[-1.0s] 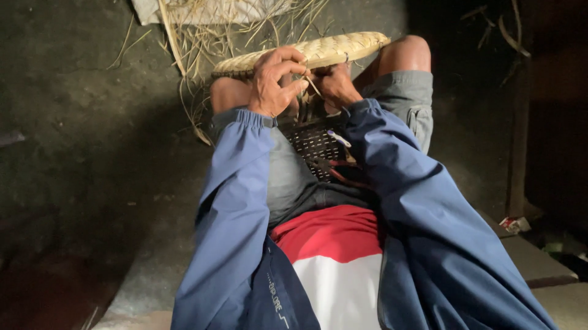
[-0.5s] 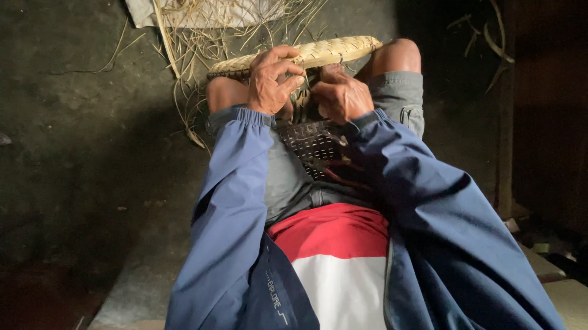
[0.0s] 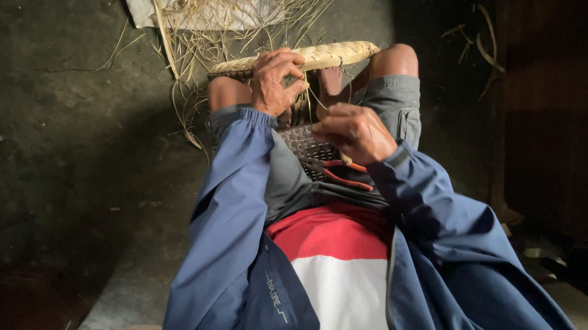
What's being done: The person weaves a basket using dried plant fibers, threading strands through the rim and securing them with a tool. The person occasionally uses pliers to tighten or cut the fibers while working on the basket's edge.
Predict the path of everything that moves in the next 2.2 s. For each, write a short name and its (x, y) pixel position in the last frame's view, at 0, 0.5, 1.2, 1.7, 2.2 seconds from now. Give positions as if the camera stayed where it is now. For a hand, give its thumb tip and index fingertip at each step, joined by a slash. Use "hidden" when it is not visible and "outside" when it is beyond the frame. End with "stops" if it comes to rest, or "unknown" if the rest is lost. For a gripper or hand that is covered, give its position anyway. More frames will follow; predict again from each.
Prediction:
thin plant fiber strand: (318, 101) (319, 134) (320, 96) (323, 97) (326, 100)
right hand: (317, 135)/(315, 132) (377, 230)/(356, 216) outside (321, 50)/(322, 49) (311, 51)/(313, 51)

